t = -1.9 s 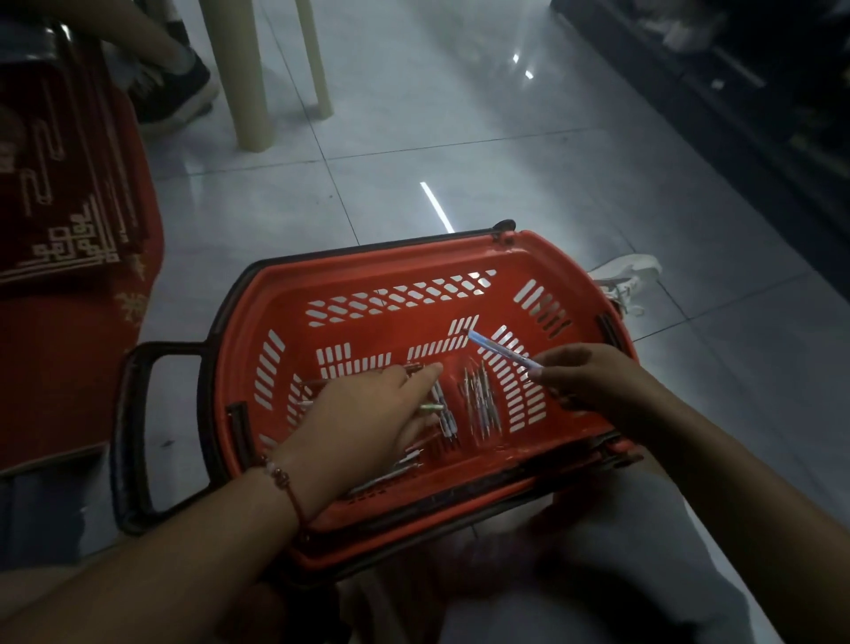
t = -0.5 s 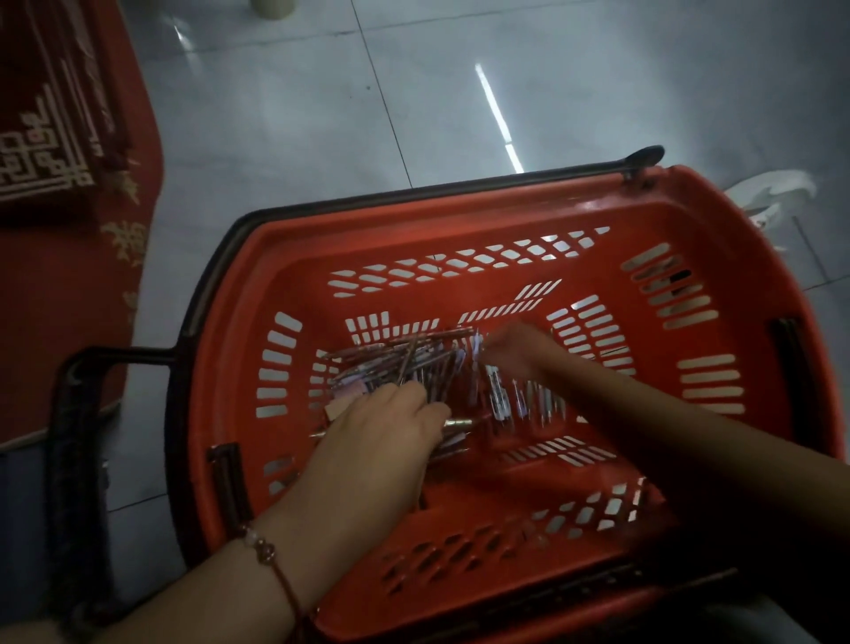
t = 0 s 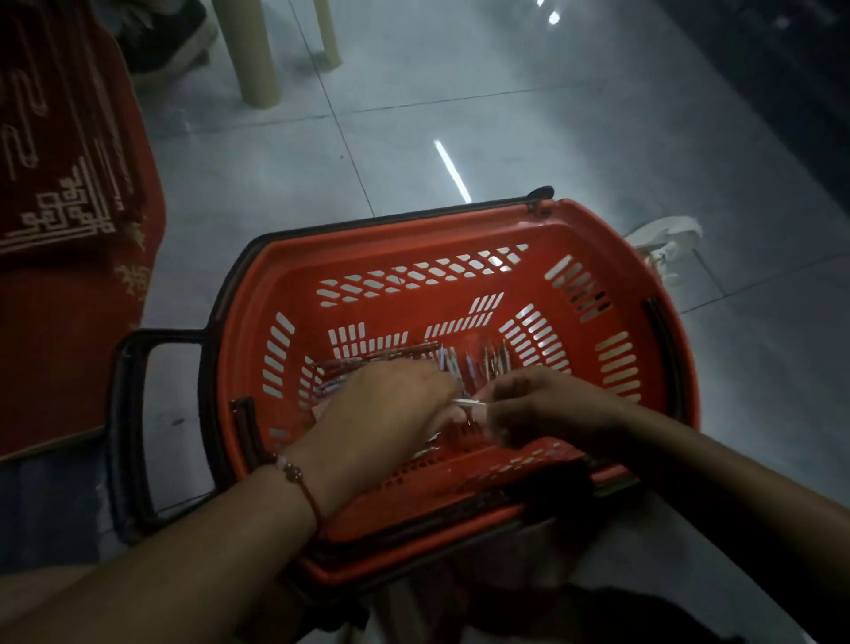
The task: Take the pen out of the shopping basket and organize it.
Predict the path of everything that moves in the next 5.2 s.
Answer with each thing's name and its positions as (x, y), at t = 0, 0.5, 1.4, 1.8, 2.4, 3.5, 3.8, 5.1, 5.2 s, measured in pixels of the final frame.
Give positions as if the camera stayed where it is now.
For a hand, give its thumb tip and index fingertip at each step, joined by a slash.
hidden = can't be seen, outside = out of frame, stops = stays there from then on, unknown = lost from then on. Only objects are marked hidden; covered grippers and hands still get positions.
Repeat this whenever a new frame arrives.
olive-green pen: (464, 402) (499, 396) (505, 370) hidden hidden hidden hidden hidden hidden
olive-green pen: hidden hidden hidden hidden hidden hidden hidden (420, 373) (403, 369)
left hand: (470, 406)/(455, 404) (449, 442)/(445, 390) (419, 426)/(404, 374) (411, 431)/(397, 380) (413, 437)/(397, 384) (421, 429)/(408, 379) (422, 426)/(411, 377) (422, 306)/(438, 343) (402, 296)/(417, 327)
right hand: (485, 421)/(477, 427) (522, 418)/(528, 430) (509, 392)/(512, 393) (470, 380)/(478, 382) (418, 389)/(445, 367) (389, 390)/(404, 378) (398, 395)/(396, 396) (427, 381)/(388, 371) (438, 380)/(403, 381)

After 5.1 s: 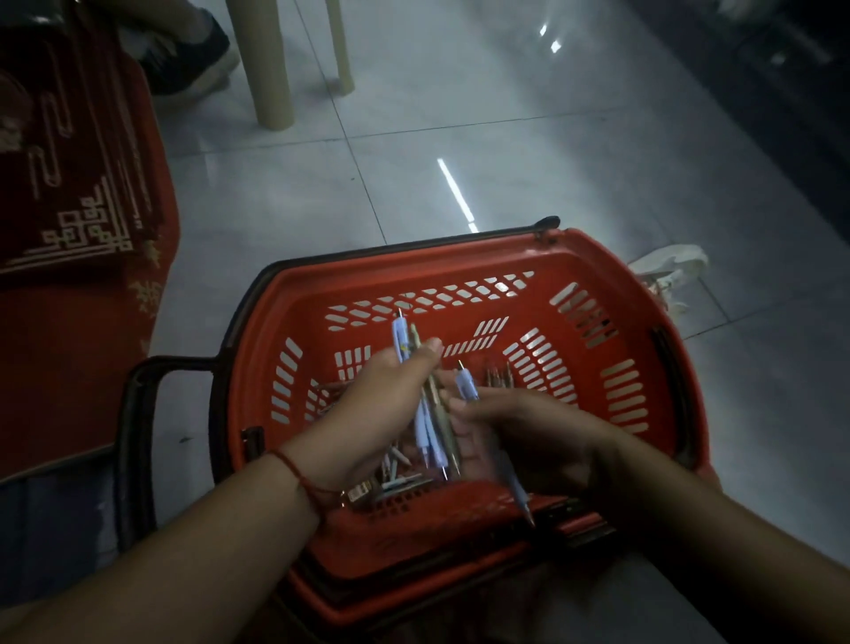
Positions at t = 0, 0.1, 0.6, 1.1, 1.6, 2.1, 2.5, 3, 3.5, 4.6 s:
lavender-blue pen: (494, 442) (508, 450) (524, 346) (481, 400) (469, 395) hidden hidden hidden hidden hidden
olive-green pen: (437, 402) (420, 398) hidden hidden hidden (437, 411) (483, 406) (520, 361) (506, 402) hidden
lavender-blue pen: (420, 398) (407, 398) (409, 397) (430, 427) (423, 434) (422, 414) (429, 391) (440, 417) (434, 433) (575, 485)
left hand: (440, 336)/(454, 371) (421, 326)/(434, 355) (425, 404)/(422, 413) (442, 437)/(425, 436) (433, 438)/(424, 432) (441, 419)/(425, 441) (453, 394)/(443, 428) (456, 421)/(442, 428) (449, 430)/(436, 427) (583, 497)/(560, 486)
right hand: (444, 410)/(405, 399) (454, 409)/(420, 409) (519, 347)/(515, 360) (487, 413)/(487, 419) (482, 410)/(484, 414) (430, 382)/(426, 411) (514, 391)/(508, 395) (524, 332)/(514, 321) (509, 363)/(512, 374) (583, 458)/(575, 462)

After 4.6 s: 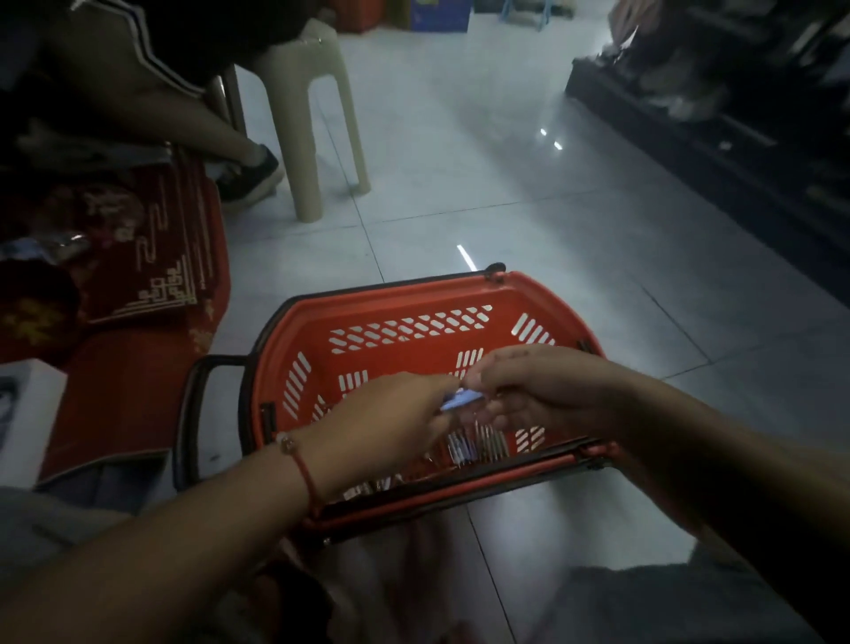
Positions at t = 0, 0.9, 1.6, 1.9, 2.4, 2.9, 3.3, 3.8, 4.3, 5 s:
lavender-blue pen: (460, 398) (448, 331) (456, 313) (491, 329) (462, 410) (450, 424) hidden hidden hidden hidden
lavender-blue pen: hidden hidden (419, 302) (406, 309) (373, 317) (361, 308) (370, 321) (405, 373) (430, 379) (419, 370)
left hand: (469, 410)/(460, 410) (451, 329)/(454, 318) (447, 338)/(435, 348) (435, 353)/(416, 362) (399, 411)/(398, 413) (378, 393)/(386, 385) (397, 381)/(405, 366) (399, 387)/(398, 381) (400, 432)/(393, 388) (391, 440)/(383, 396)
right hand: (466, 383)/(462, 387) (447, 324)/(442, 327) (455, 318)/(437, 328) (491, 331)/(488, 335) (463, 415)/(466, 409) (437, 403)/(439, 412) (411, 363)/(399, 388) (475, 429)/(479, 436) (470, 427)/(478, 431) (431, 428)/(436, 425)

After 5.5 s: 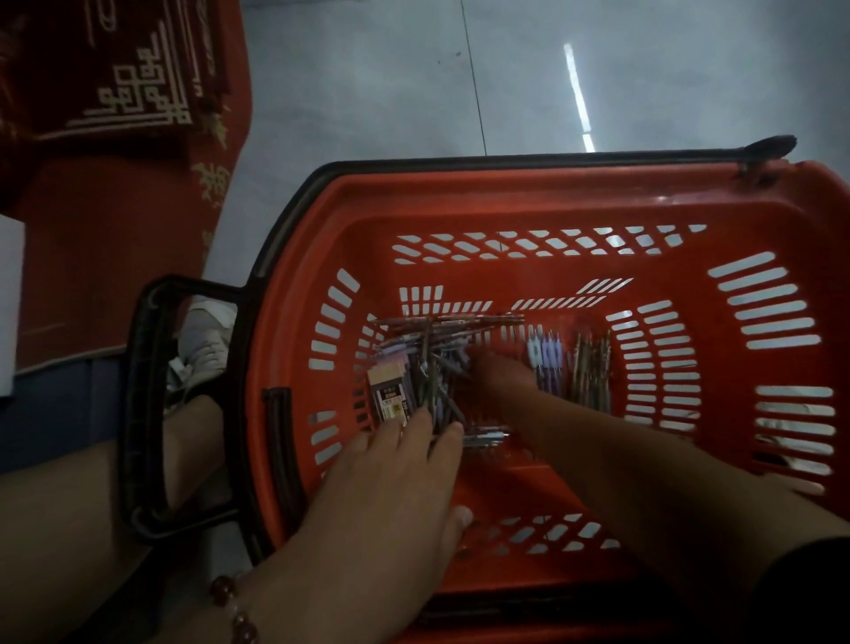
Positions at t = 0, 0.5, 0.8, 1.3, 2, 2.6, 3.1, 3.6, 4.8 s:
gray-green pen: hidden hidden hidden hidden (509, 369) (644, 437) (758, 355) (666, 350) hidden
olive-green pen: hidden hidden hidden hidden (496, 383) (572, 382) hidden hidden hidden
lavender-blue pen: hidden hidden hidden hidden hidden (557, 463) (562, 456) (566, 451) (544, 431)
light blue pen: hidden hidden hidden hidden (460, 369) (524, 334) (547, 378) (559, 468) (539, 453)
light blue pen: hidden hidden hidden hidden (478, 371) (533, 344) (543, 371) (556, 460) (534, 443)
left hand: (484, 488)/(478, 389) (489, 491)/(486, 391) (490, 485)/(486, 383) (493, 488)/(489, 386) (471, 384)/(448, 365) (575, 334)/(580, 382) (526, 401)/(527, 399) (510, 457)/(550, 451) (472, 449)/(514, 438)
right hand: (467, 390)/(472, 371) (447, 377)/(452, 385) (453, 375)/(452, 383) (438, 388)/(440, 394) (454, 391)/(436, 401) (553, 469)/(512, 460) (718, 381)/(687, 347) (641, 344)/(638, 377) (533, 391)/(530, 408)

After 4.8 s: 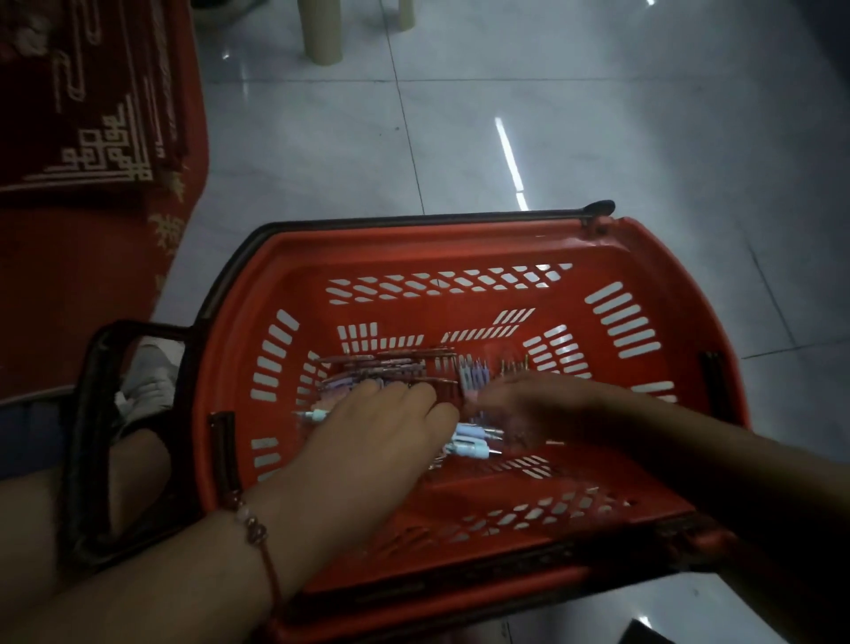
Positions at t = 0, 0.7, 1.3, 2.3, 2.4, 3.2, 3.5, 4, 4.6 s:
olive-green pen: hidden (535, 351) (531, 399) hidden hidden hidden hidden hidden hidden
lavender-blue pen: (467, 430) (470, 439) (455, 443) (525, 449) (535, 430) (502, 376) (484, 396) hidden hidden
light blue pen: (464, 449) (460, 447) (450, 461) (494, 443) (500, 435) (455, 432) (453, 438) (441, 424) (504, 448)
light blue pen: (460, 441) (460, 448) (448, 452) (496, 452) (503, 447) (453, 432) (447, 430) (436, 417) (487, 459)
left hand: (408, 450)/(443, 438) (411, 469)/(445, 451) (396, 495)/(426, 465) (466, 444)/(491, 444) (483, 449)/(498, 441) (457, 439)/(451, 426) (435, 427)/(445, 402) (417, 409)/(435, 392) (507, 453)/(542, 395)
right hand: (460, 401)/(462, 420) (582, 360)/(567, 349) (519, 381)/(525, 379) (554, 453)/(529, 467) (562, 433)/(529, 435) (501, 386)/(504, 383) (478, 399)/(483, 393) (431, 390)/(429, 409) (509, 449)/(498, 462)

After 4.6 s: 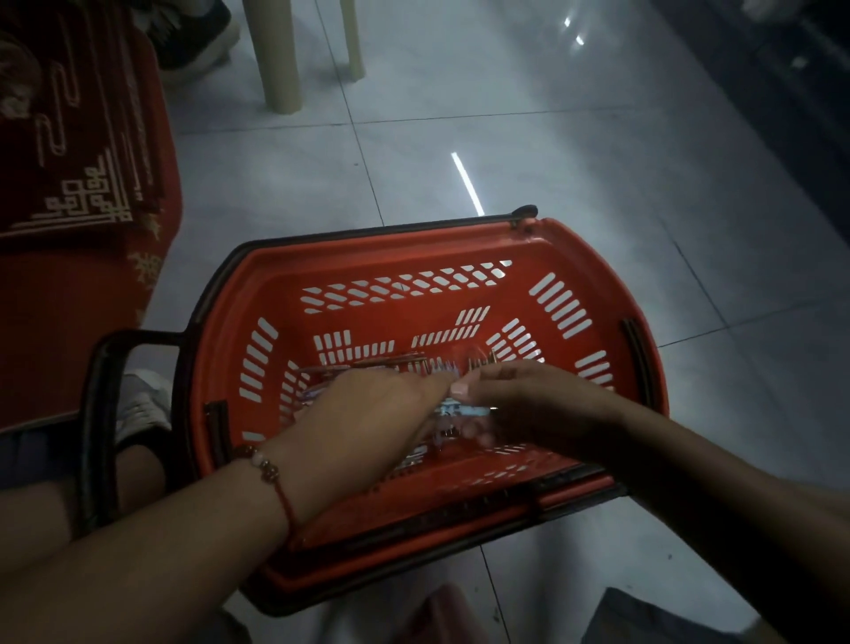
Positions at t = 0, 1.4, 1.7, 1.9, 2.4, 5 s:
light blue pen: (461, 410) (442, 382) stops
light blue pen: (441, 408) (418, 407) (413, 409) (414, 409) (445, 440) (445, 404)
left hand: (456, 400)/(480, 353) (411, 392)/(406, 399) (398, 394)/(398, 393) (389, 399)/(396, 398) (441, 429)/(438, 425) (372, 442)/(360, 387)
right hand: (457, 397)/(451, 411) (477, 413)/(480, 410) (451, 419)/(457, 419) (421, 395)/(432, 405) (449, 444)/(458, 456) (391, 490)/(402, 502)

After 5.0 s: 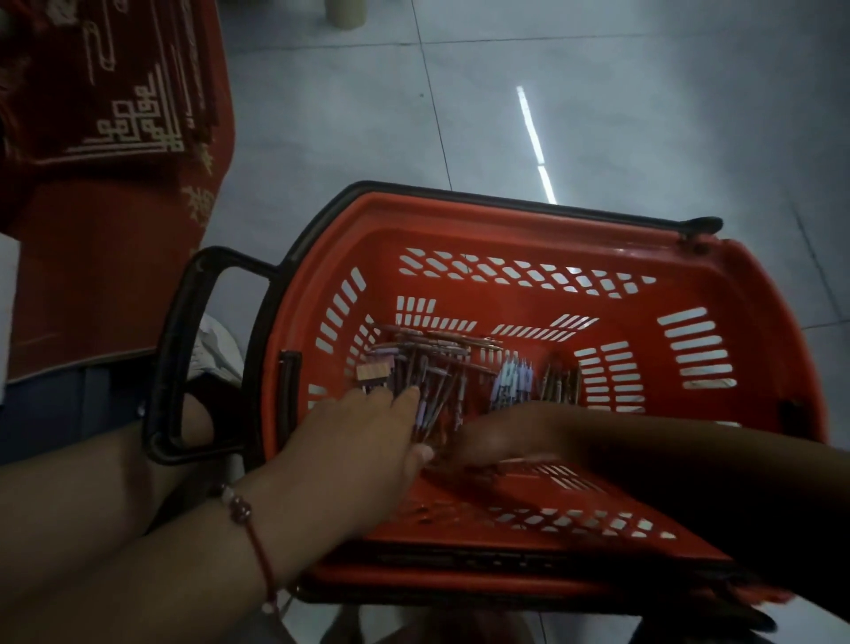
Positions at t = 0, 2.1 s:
left hand: (438, 435)/(425, 367) (468, 443)/(493, 392)
right hand: (445, 474)/(455, 486) (580, 384)/(579, 387)

